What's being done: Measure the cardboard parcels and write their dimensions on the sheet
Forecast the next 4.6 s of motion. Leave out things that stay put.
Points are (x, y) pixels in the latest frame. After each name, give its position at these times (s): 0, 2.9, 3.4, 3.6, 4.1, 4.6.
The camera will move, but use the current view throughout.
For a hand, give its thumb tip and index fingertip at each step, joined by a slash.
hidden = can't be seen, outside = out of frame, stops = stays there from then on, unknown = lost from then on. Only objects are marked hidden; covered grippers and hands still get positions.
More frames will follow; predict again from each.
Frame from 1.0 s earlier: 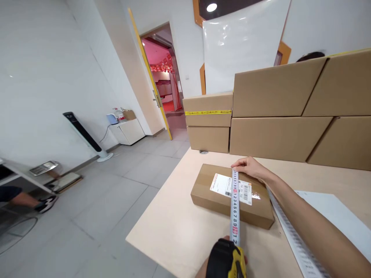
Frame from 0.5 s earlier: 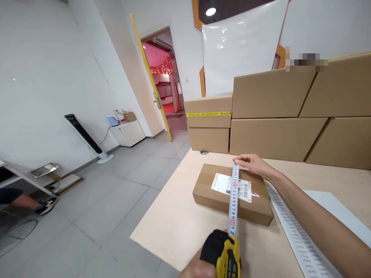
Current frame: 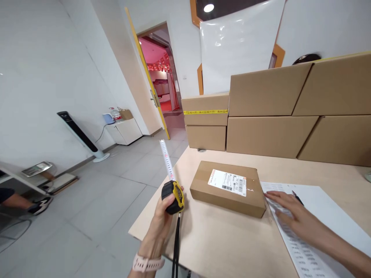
yellow and black tape measure: (173, 197) hidden hidden hidden (228, 231) (229, 231)
right hand: (273, 209)/(264, 196) (236, 139)/(229, 150) (237, 140)/(229, 151) (237, 141)/(229, 152) (237, 141)/(229, 151) (233, 141)/(229, 153)

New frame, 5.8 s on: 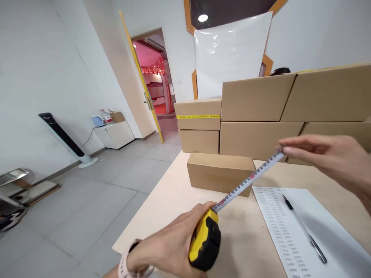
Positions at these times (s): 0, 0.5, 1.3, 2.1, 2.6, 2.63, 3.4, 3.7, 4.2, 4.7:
yellow and black tape measure: (205, 240) (217, 227) (202, 207) stops
black and clear pen: (304, 228) (302, 219) (346, 208) (323, 209) (322, 206) (322, 206) (322, 208) stops
left hand: outside/(218, 207) (209, 248)/(227, 202) (232, 232)/(240, 200) (317, 270)/(293, 224) stops
right hand: (284, 151)/(281, 146) (285, 206)/(294, 216) (313, 193)/(321, 206) (284, 201)/(298, 211) (288, 204)/(302, 214) (288, 204)/(302, 214) (290, 206)/(303, 215) stops

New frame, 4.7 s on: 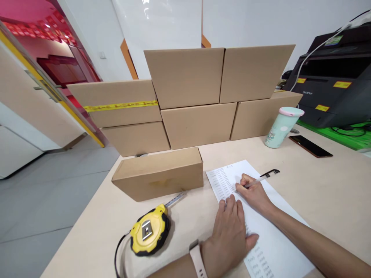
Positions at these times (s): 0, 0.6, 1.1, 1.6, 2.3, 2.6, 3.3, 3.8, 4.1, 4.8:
small cardboard parcel with shipping label: (159, 173) (159, 173) (159, 173) (159, 173) (159, 173) (159, 173) (159, 173) (159, 173) (163, 188) (168, 231)
yellow and black tape measure: (150, 231) (150, 231) (150, 231) (150, 231) (150, 231) (150, 231) (150, 231) (157, 229) (141, 266) outside
black and clear pen: (258, 180) (258, 180) (259, 180) (259, 179) (260, 178) (254, 190) (246, 186) stops
left hand: (258, 234)/(239, 201) (258, 235)/(240, 202) (259, 235)/(240, 202) (259, 234)/(240, 201) (259, 235)/(240, 201) (259, 235)/(240, 202) outside/(200, 259) (164, 265)/(148, 214) outside/(143, 242) unknown
right hand: (237, 184)/(246, 188) (237, 184)/(247, 188) (238, 183)/(248, 188) (239, 184)/(248, 188) (238, 181)/(248, 187) (244, 177)/(237, 175) (250, 174)/(245, 165) (230, 198)/(223, 188) (178, 185)/(173, 162) (187, 266)/(173, 257)

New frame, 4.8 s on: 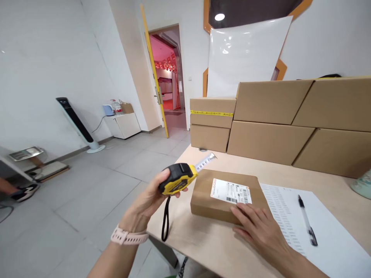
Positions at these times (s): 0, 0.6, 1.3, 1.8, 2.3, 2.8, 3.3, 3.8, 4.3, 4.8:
yellow and black tape measure: (177, 178) (216, 190) (190, 175) (190, 175) (176, 177) stops
left hand: (171, 169)/(184, 171) (223, 180)/(223, 183) (191, 163)/(191, 173) (188, 163)/(190, 175) (172, 164)/(175, 176) (168, 165)/(172, 179) stops
right hand: (240, 223)/(234, 210) (255, 198)/(251, 196) (264, 193)/(258, 191) (264, 195)/(261, 196) (266, 200)/(265, 201) (266, 202)/(266, 202) stops

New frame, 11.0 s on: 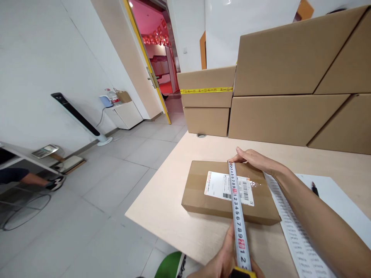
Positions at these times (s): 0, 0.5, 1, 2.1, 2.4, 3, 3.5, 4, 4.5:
small cardboard parcel with shipping label: (229, 192) (229, 192) (229, 192) (226, 197) (226, 177) (228, 168) (230, 170) (230, 170) (232, 173)
yellow and black tape measure: (242, 273) hidden hidden (161, 247) (153, 193) (189, 259) (199, 258) (193, 255) (204, 255)
right hand: (235, 149)/(228, 163) (235, 150)/(227, 164) (234, 153)/(226, 164) (276, 242)/(265, 207) (271, 198)/(269, 168) (256, 177)/(262, 150) (256, 180)/(268, 155) (267, 175)/(267, 151) (249, 140)/(235, 142)

